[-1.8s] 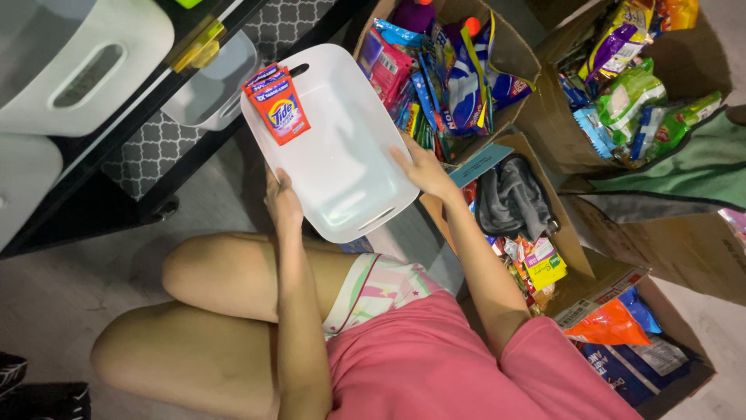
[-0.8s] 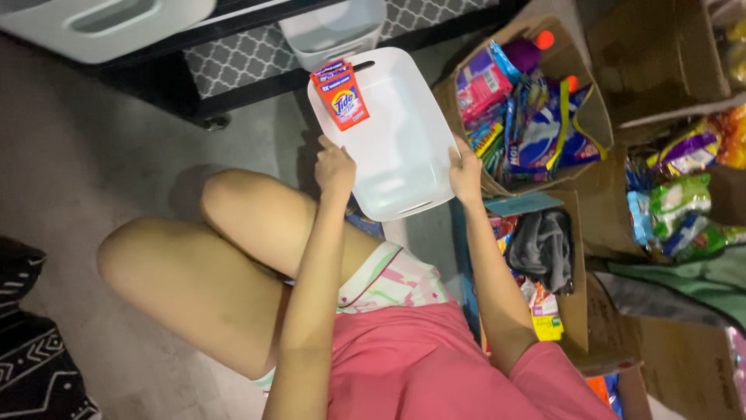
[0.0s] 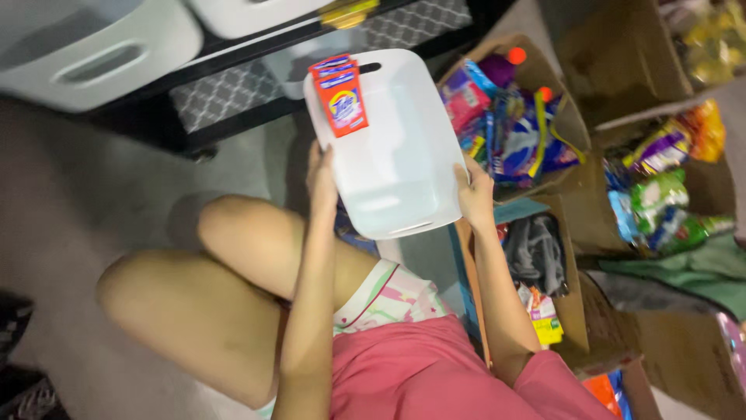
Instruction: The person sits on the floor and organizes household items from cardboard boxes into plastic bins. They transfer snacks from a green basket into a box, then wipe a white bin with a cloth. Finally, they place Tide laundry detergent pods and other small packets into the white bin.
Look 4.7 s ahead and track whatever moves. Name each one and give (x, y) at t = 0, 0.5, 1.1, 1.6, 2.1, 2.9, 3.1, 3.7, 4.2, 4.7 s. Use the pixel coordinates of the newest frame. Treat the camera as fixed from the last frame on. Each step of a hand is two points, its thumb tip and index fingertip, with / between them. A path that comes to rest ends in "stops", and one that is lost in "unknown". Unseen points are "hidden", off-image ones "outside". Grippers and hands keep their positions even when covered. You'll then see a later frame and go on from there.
white plastic bin: (387, 142) (392, 146) (399, 146) (405, 147) (426, 160) (433, 158) (439, 160) (445, 153) (383, 152) (381, 154)
bunch of orange Tide sachets: (339, 97) (351, 97) (364, 96) (370, 97) (392, 99) (401, 75) (409, 71) (401, 72) (331, 79) (340, 98)
orange Tide sachet: hidden hidden hidden (522, 153) (494, 141) (401, 117) (403, 116) (400, 110) (351, 131) (371, 151)
left hand: (330, 148)/(318, 138) (332, 143)/(331, 132) (342, 139)/(341, 133) (347, 139)/(346, 133) (371, 138)/(366, 129) (380, 131)/(377, 115) (384, 127)/(375, 115) (380, 131)/(374, 118) (319, 146)/(320, 136) (319, 144)/(324, 140)
right hand: (458, 165)/(458, 153) (529, 165)/(525, 156) (484, 166)/(490, 163) (540, 171)/(540, 159) (537, 134)/(532, 123) (422, 100)/(424, 75) (406, 143)/(428, 97) (390, 134)/(423, 83) (530, 144)/(534, 128) (518, 154)/(527, 137)

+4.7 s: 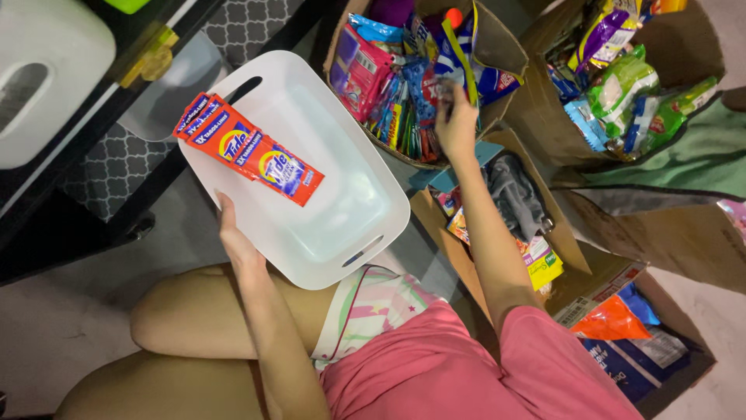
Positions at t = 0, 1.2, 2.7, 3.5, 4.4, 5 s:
white plastic bin: (296, 169) (303, 165) (334, 165) (350, 158) (355, 154) (353, 142)
bunch of orange Tide sachets: (221, 134) (232, 128) (263, 122) (288, 110) (286, 105) (285, 95)
orange Tide sachet: (283, 171) (299, 168) (322, 169) (335, 161) (335, 157) (334, 150)
pink and green sachet: hidden hidden (432, 116) (336, 95) (334, 83) (319, 79)
left hand: (218, 195)/(232, 180) (228, 189)/(236, 176) (258, 176)/(263, 158) (283, 156)/(277, 139) (283, 150)/(276, 134) (287, 142)/(273, 127)
right hand: (441, 104)/(442, 84) (395, 69)/(400, 58) (435, 128)/(446, 90) (358, 97)/(349, 77) (343, 89)/(351, 58) (343, 86)/(341, 54)

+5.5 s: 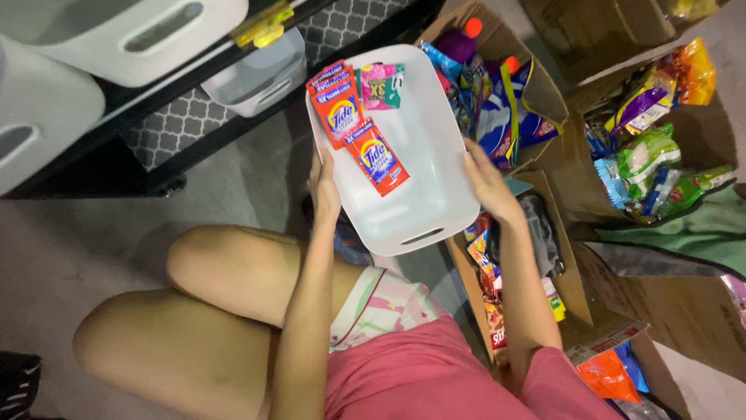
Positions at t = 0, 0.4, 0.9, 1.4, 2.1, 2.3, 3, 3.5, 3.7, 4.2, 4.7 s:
white plastic bin: (393, 152) (383, 150) (369, 149) (368, 146) (357, 144) (354, 137) (350, 135) (280, 105) (271, 102) (263, 100) (264, 90)
stack of white plastic bins: (256, 76) (256, 76) (256, 76) (256, 76) (256, 76) (244, 72) (208, 101) (163, 132) (155, 135) (161, 138) (161, 138)
bunch of orange Tide sachets: (337, 105) (330, 104) (315, 107) (317, 106) (303, 104) (298, 100) (294, 96) (236, 78) (228, 81) (223, 75) (219, 68)
orange Tide sachet: (377, 159) (370, 158) (356, 159) (356, 159) (346, 159) (342, 155) (338, 151) (276, 117) (262, 107) (249, 96) (254, 89)
pink and green sachet: (380, 86) (375, 86) (357, 92) (357, 93) (347, 95) (345, 90) (341, 86) (280, 64) (267, 63) (261, 56) (255, 47)
left hand: (321, 148)/(319, 133) (315, 149)/(312, 137) (302, 150)/(299, 136) (302, 144)/(300, 131) (300, 132)/(289, 122) (245, 106)/(235, 103) (204, 126)/(195, 123) (171, 160)/(162, 164) (177, 157)/(172, 156) (248, 143)/(247, 151) (262, 139)/(254, 151)
right hand: (461, 154)/(460, 138) (451, 165)/(451, 145) (481, 145)/(470, 137) (459, 150)/(450, 147) (428, 156)/(428, 147) (425, 152)/(424, 143) (418, 147)/(419, 138) (340, 106)/(341, 98) (325, 93)/(327, 87) (316, 80)/(315, 72) (341, 121)/(343, 109)

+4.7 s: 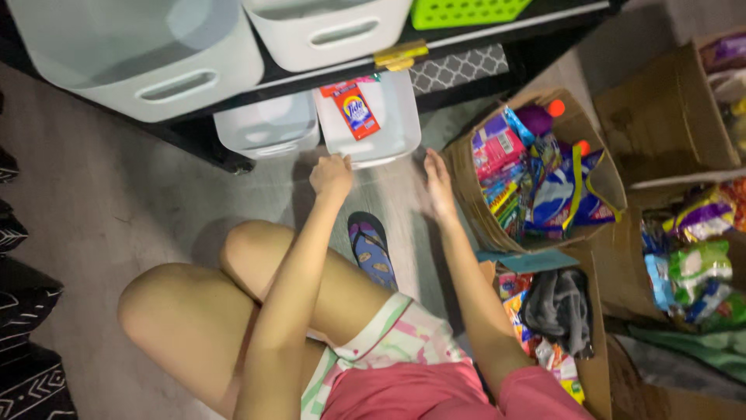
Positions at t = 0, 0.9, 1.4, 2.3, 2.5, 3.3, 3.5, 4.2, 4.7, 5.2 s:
orange Tide sachet: (357, 113) (365, 119) (365, 119) (365, 119) (365, 119) (365, 119) (365, 119) (365, 119) (348, 102) (339, 101)
orange Tide sachet: hidden hidden hidden hidden (553, 201) (484, 176) (468, 178) (386, 157) (340, 124) (317, 115)
left hand: (349, 157)/(337, 166) (501, 221)/(501, 212) (515, 229)/(515, 210) (510, 223)/(508, 211) (515, 215)/(516, 205) (480, 197)/(477, 173) (463, 190)/(456, 164) (382, 167)/(374, 153) (344, 137)/(335, 129) (325, 124)/(315, 120)
right hand: (428, 161)/(429, 151) (569, 229)/(569, 222) (555, 232)/(557, 223) (535, 202)/(528, 209) (557, 217)/(557, 215) (513, 206)/(534, 178) (490, 205)/(499, 189) (415, 134)/(402, 138) (350, 111)/(366, 107) (343, 97)/(344, 96)

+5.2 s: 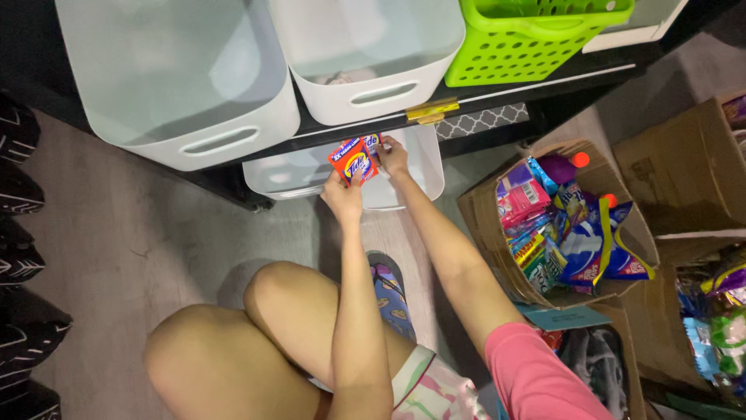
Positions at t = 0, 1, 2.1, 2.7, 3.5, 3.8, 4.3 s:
white plastic bin: (399, 166) (396, 169) (442, 250) stops
orange Tide sachet: (372, 147) (370, 144) (423, 259) (422, 242) (419, 221) hidden hidden
orange Tide sachet: (353, 162) (352, 164) (426, 228) (420, 250) (418, 241) (416, 232) (411, 229)
left hand: (360, 171)/(351, 166) (356, 174)/(347, 167) (424, 235)/(419, 223) (421, 258)/(414, 243) (406, 239)/(403, 230) (406, 240)/(402, 230) (404, 241)/(398, 223)
right hand: (374, 142)/(375, 142) (408, 157)/(404, 145) (498, 277)/(496, 266) (429, 265)/(445, 237) (421, 252)/(422, 239) (412, 240)/(429, 220) (400, 241)/(421, 216)

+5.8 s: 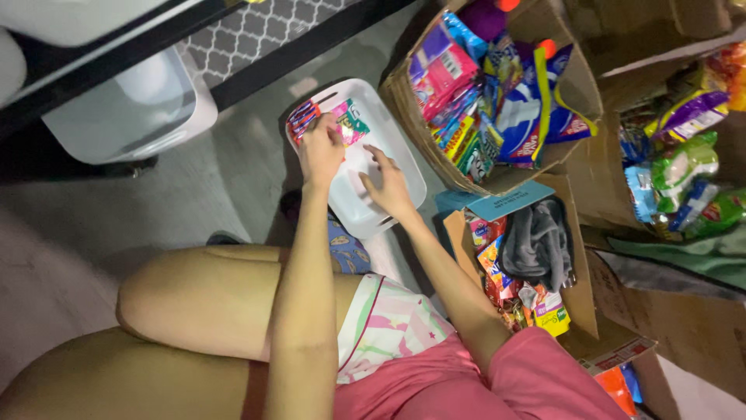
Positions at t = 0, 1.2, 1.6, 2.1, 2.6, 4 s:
bunch of orange Tide sachets: (303, 117) (350, 134) stops
left hand: (335, 132)/(337, 120) (471, 140)/(466, 126) (451, 141)/(451, 129) (472, 155)/(488, 133) (456, 160)/(459, 150) (502, 142)/(499, 112)
right hand: (360, 178)/(367, 145) (518, 159)/(514, 151) (494, 169)/(495, 142) (481, 181)/(479, 160) (488, 149)/(488, 134) (590, 157)/(585, 151)

